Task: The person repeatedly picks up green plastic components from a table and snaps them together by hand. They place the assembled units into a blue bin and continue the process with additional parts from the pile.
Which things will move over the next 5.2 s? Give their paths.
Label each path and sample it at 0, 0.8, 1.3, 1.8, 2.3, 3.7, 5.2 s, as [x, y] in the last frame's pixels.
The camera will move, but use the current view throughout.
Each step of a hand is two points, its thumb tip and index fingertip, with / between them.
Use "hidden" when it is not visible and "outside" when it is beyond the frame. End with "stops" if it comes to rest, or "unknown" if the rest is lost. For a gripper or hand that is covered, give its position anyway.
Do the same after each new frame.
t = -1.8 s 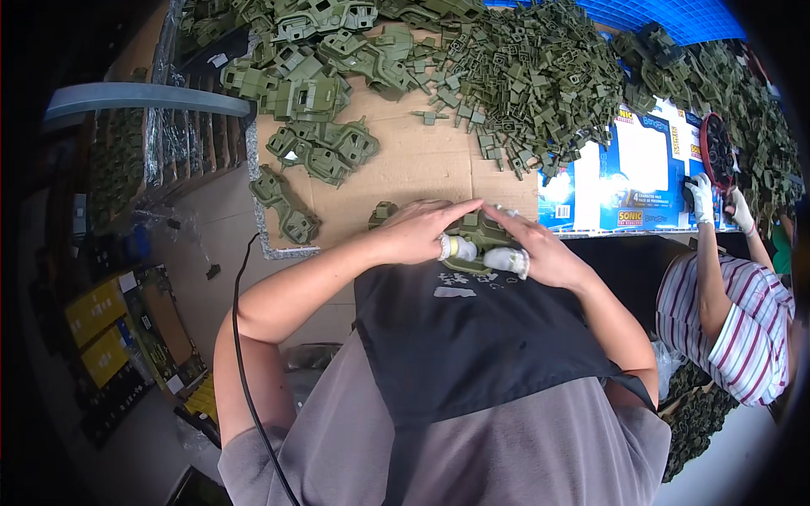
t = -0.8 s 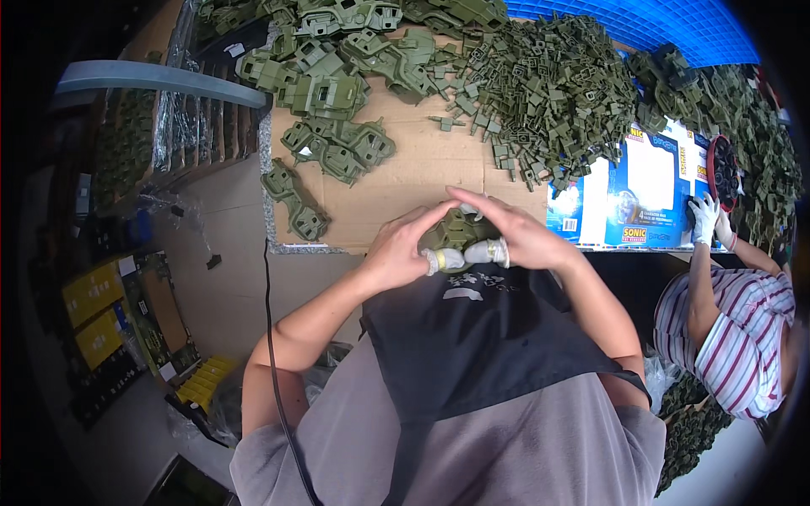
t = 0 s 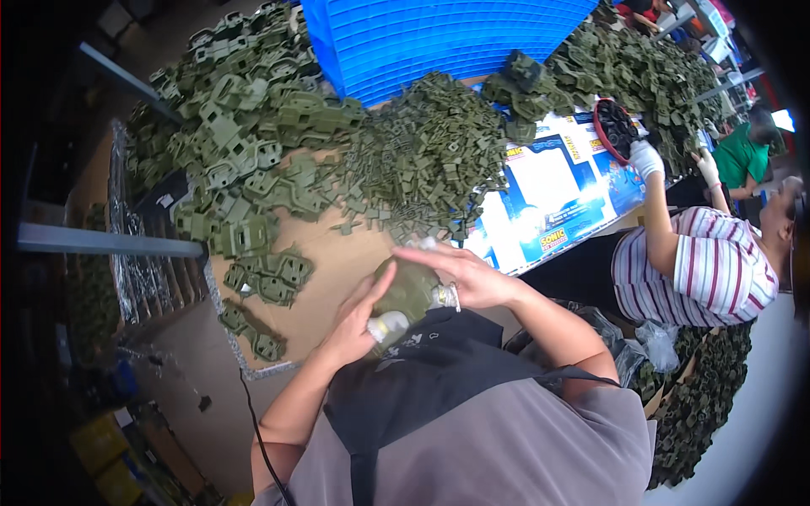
green plastic toy car body: [405, 297] [444, 190] [547, 182] stops
green plastic toy car body: [240, 235] [240, 235] [240, 235] [222, 222] [331, 269] [354, 296] [367, 307]
left hand: [403, 329]/[388, 262] [301, 256]/[269, 221] [266, 258]/[220, 237] [186, 271]/[177, 239] [361, 311]/[306, 263] [373, 292]/[366, 256] [364, 274]/[379, 271]
right hand: [430, 293]/[399, 249] [498, 208]/[497, 176] [560, 222]/[579, 205] [411, 249]/[400, 235] [365, 310]/[351, 257] [404, 265]/[381, 256] [416, 326]/[387, 328]

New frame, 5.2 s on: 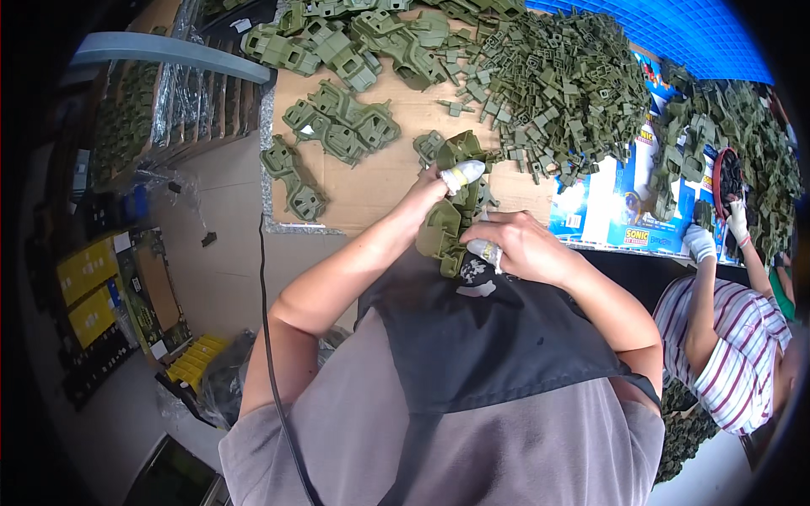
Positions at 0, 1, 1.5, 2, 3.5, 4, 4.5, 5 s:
green plastic toy car body: [453, 202] [433, 159] [435, 166] [464, 185] [467, 217] [479, 207] [494, 178] [503, 208]
left hand: [470, 166]/[483, 170] [441, 158]/[412, 123] [449, 166]/[420, 132] [462, 187]/[454, 105] [436, 240]/[446, 184] [451, 226]/[482, 175] [491, 190]/[474, 109] [458, 230]/[461, 131]
right hand: [497, 250]/[467, 237] [463, 206]/[472, 155] [465, 228]/[469, 167] [499, 215]/[502, 161] [453, 239]/[455, 182] [492, 219]/[478, 159] [514, 178]/[554, 106] [531, 229]/[543, 164]

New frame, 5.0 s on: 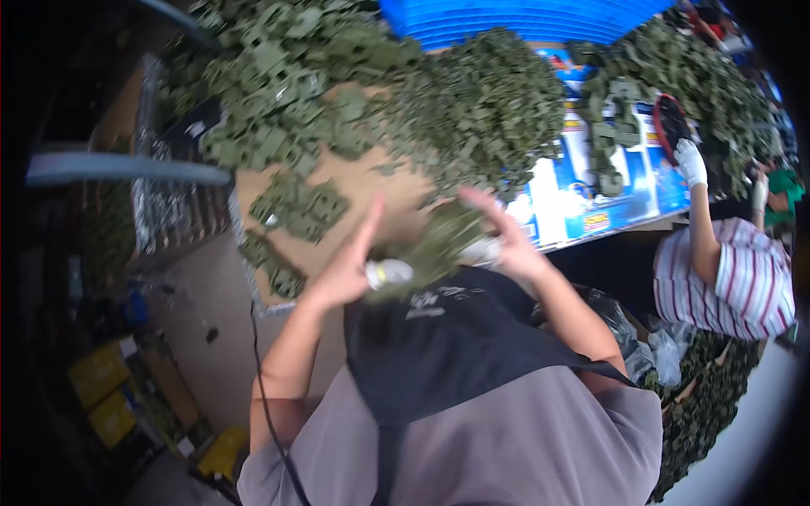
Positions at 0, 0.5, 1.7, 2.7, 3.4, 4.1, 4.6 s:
green plastic toy car body: [433, 247] [439, 263] hidden hidden hidden hidden hidden
green plastic toy car body: [287, 215] [287, 215] [338, 216] [326, 240] [377, 260] [388, 281] [378, 244]
green plastic half shell: hidden hidden hidden [378, 232] [358, 228] stops
left hand: [404, 277]/[380, 194] [413, 297]/[395, 240] [324, 240]/[322, 237] [322, 266]/[320, 222] [388, 245]/[391, 216] [406, 272]/[405, 241] [356, 221]/[381, 215]
right hand: [465, 256]/[461, 196] [479, 276]/[473, 233] [429, 229]/[424, 203] [417, 237]/[400, 217] [445, 229]/[416, 217] [438, 253]/[418, 243] [463, 191]/[459, 181]

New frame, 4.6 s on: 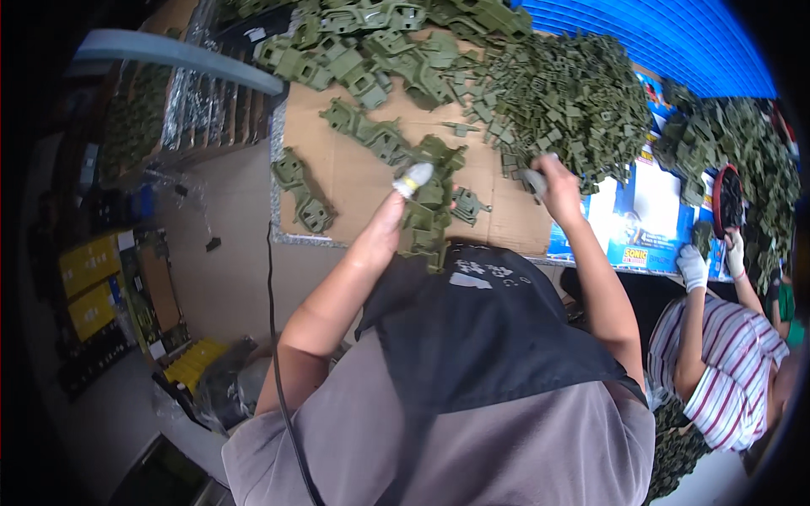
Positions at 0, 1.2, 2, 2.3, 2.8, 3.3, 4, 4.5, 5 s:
green plastic toy car body: [430, 202] [369, 185] [434, 174] [473, 214] [458, 250] [461, 236] [452, 244] [489, 241] [526, 236]
green plastic half shell: [461, 202] [441, 184] [441, 178] hidden hidden hidden hidden hidden hidden
left hand: [419, 171]/[444, 174] [360, 169]/[361, 152] [438, 174]/[422, 147] [472, 225]/[471, 152] [453, 257]/[479, 218] [426, 247]/[426, 194] [463, 259]/[468, 203] [486, 245]/[498, 182] [483, 251]/[485, 193]
right hand: [532, 179]/[532, 168] [469, 220]/[467, 185] [482, 222]/[475, 184] [495, 238]/[499, 184] [489, 261]/[485, 228] [512, 252]/[513, 213] [485, 237]/[468, 190] [514, 251]/[511, 175] [555, 269]/[571, 221]

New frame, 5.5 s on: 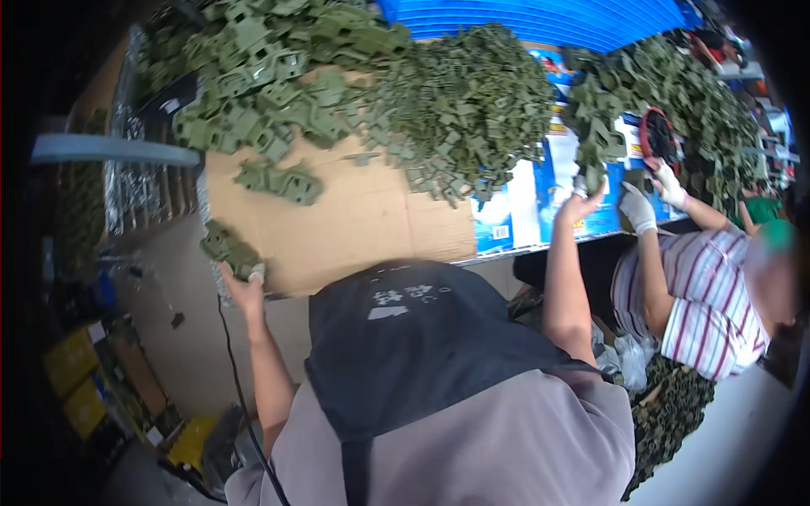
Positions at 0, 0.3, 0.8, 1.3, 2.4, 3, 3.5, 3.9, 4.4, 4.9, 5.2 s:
green plastic toy car body: [232, 250] [293, 217] [382, 202] [283, 248] [354, 279] [337, 230] [364, 248] [350, 249] [325, 220] [350, 213] [372, 223]
green plastic half shell: hidden hidden hidden [352, 239] [352, 239] [352, 239] [352, 239] [352, 239] [368, 194] [348, 217] hidden
left hand: [255, 267]/[222, 262] [253, 240]/[288, 223] [339, 241]/[318, 199] [266, 259]/[297, 228] [372, 279]/[378, 249] [318, 204]/[342, 203] [364, 219]/[369, 215] [340, 225]/[347, 219] [322, 215]/[304, 192] [361, 212]/[335, 183] [346, 228]/[282, 186]
right hand: [580, 176]/[602, 177] [566, 199]/[593, 180] [398, 245]/[408, 177] [377, 222]/[372, 194] [404, 263]/[392, 251] [436, 200]/[438, 189] [415, 279]/[382, 278] [400, 272]/[365, 263] [406, 222]/[403, 182] [404, 232]/[403, 194] [416, 245]/[414, 198]

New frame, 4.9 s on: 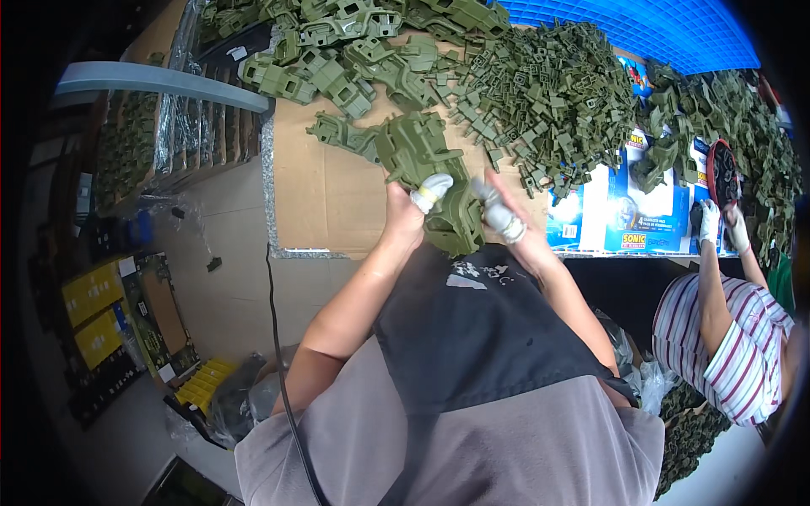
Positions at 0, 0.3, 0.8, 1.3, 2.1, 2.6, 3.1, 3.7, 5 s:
green plastic toy car body: [430, 183] [451, 197] [453, 247] [463, 238] [490, 201] [518, 212] [667, 124] hidden hidden
green plastic toy car body: [344, 135] [344, 135] [344, 135] [344, 135] [344, 135] [344, 135] [344, 135] [388, 171] [387, 184]
left hand: [444, 184]/[416, 151] [436, 199]/[371, 144] [458, 258]/[479, 218] [429, 255]/[431, 196] [452, 224]/[422, 146] [473, 251]/[465, 159] [407, 132]/[326, 109] [358, 205]/[356, 177] [380, 163]/[404, 165]
right hand: [488, 212]/[487, 174] [494, 228]/[498, 180] [487, 256]/[480, 226] [509, 251]/[505, 216] [512, 199]/[521, 135] [548, 246]/[564, 189] [686, 167]/[687, 158] [599, 174]/[625, 150] [508, 169]/[504, 161]

